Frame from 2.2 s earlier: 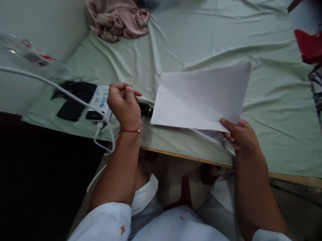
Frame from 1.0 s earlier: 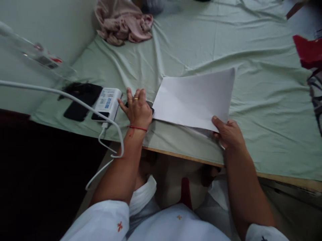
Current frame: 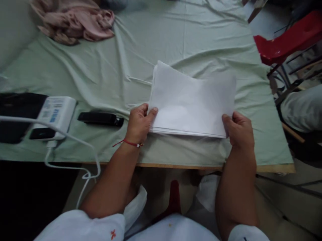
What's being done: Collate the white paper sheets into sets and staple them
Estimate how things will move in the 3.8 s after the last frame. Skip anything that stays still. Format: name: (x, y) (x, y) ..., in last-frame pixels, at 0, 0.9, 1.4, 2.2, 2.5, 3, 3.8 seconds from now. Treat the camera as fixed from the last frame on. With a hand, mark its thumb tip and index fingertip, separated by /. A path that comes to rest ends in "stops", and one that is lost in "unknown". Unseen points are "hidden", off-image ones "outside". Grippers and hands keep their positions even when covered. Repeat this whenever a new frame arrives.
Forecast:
stack of white paper sheets: (192, 106) (197, 95) (201, 92) (195, 102) (193, 103) (192, 104) (193, 78)
left hand: (161, 107)/(155, 113) (160, 102)/(152, 114) (159, 103)/(150, 115) (158, 99)/(152, 110) (156, 100)/(149, 114) (156, 101)/(148, 113) (150, 105)/(141, 102)
right hand: (219, 113)/(223, 115) (226, 110)/(231, 111) (228, 110)/(234, 113) (221, 112)/(229, 114) (221, 112)/(230, 115) (221, 111)/(228, 113) (219, 116)/(229, 113)

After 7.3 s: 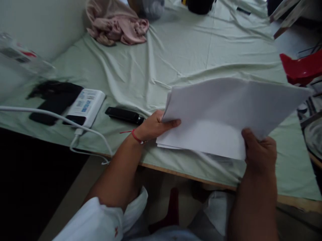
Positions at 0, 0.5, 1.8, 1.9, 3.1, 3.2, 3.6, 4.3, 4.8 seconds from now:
stack of white paper sheets: (219, 117) (232, 104) (219, 138) (221, 133) (211, 110) (209, 110) (205, 107) (208, 105) (199, 107)
left hand: (184, 123)/(173, 125) (179, 105)/(171, 115) (175, 122)/(182, 115) (177, 124)/(181, 119) (183, 107)/(178, 112) (183, 107)/(175, 113) (180, 107)/(176, 113) (170, 106)/(161, 116) (123, 73)/(138, 88)
right hand: (238, 128)/(242, 133) (254, 125)/(256, 127) (233, 142)/(243, 138) (231, 141)/(242, 136) (231, 131)/(236, 138) (227, 131)/(233, 139) (227, 134)/(233, 138) (218, 134)/(231, 139) (207, 128)/(225, 138)

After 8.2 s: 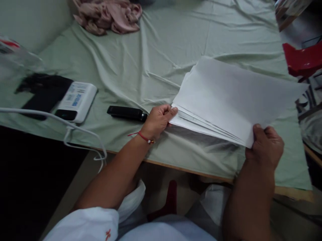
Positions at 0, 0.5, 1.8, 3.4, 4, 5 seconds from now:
stack of white paper sheets: (229, 102) (228, 102) (226, 96) (226, 109) (235, 100) (227, 105)
left hand: (190, 106)/(170, 117) (189, 105)/(172, 117) (181, 103)/(171, 105) unknown
right hand: (253, 125)/(260, 135) (250, 122)/(258, 134) (253, 123)/(257, 131) (235, 134)/(245, 128) (252, 130)/(267, 129) (232, 134)/(242, 130)

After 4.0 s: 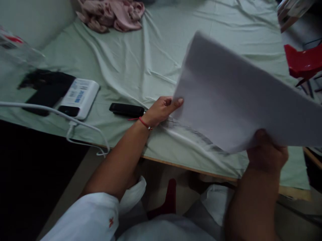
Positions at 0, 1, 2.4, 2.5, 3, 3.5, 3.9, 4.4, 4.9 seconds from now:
stack of white paper sheets: (235, 99) (228, 104) (217, 103) (218, 101) (220, 99) (224, 104) (218, 106) (211, 111) (218, 88)
left hand: (190, 99)/(178, 109) (184, 118)/(177, 108) (185, 111)/(182, 107) (186, 112)/(182, 107) (186, 104)/(181, 104) (189, 105)/(184, 108) (187, 97)/(176, 109) (185, 103)/(172, 113) (181, 101)/(174, 108)
right hand: (252, 130)/(267, 128) (232, 133)/(242, 130) (238, 120)/(245, 139) (240, 120)/(248, 141) (236, 123)/(239, 134) (243, 124)/(249, 142) (238, 120)/(239, 132) (231, 121)/(236, 135) (230, 127)/(236, 130)

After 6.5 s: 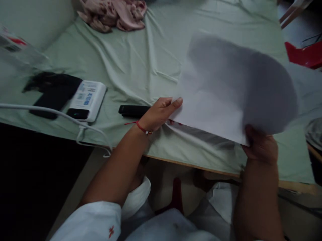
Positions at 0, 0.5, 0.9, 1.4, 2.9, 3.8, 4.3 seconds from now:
stack of white paper sheets: (229, 90) (227, 97) (234, 88) (207, 106) (237, 95) (233, 104) (231, 101)
left hand: (192, 94)/(180, 112) (194, 100)/(173, 119) (180, 93)/(172, 104) (133, 73)/(137, 85) (169, 78)/(170, 82) (200, 105)/(184, 113) (194, 100)/(182, 111)
right hand: (240, 126)/(250, 123) (233, 128)/(240, 130) (236, 125)/(249, 135) (215, 129)/(232, 135) (246, 122)/(256, 125) (257, 123)/(260, 127) (253, 121)/(256, 124)

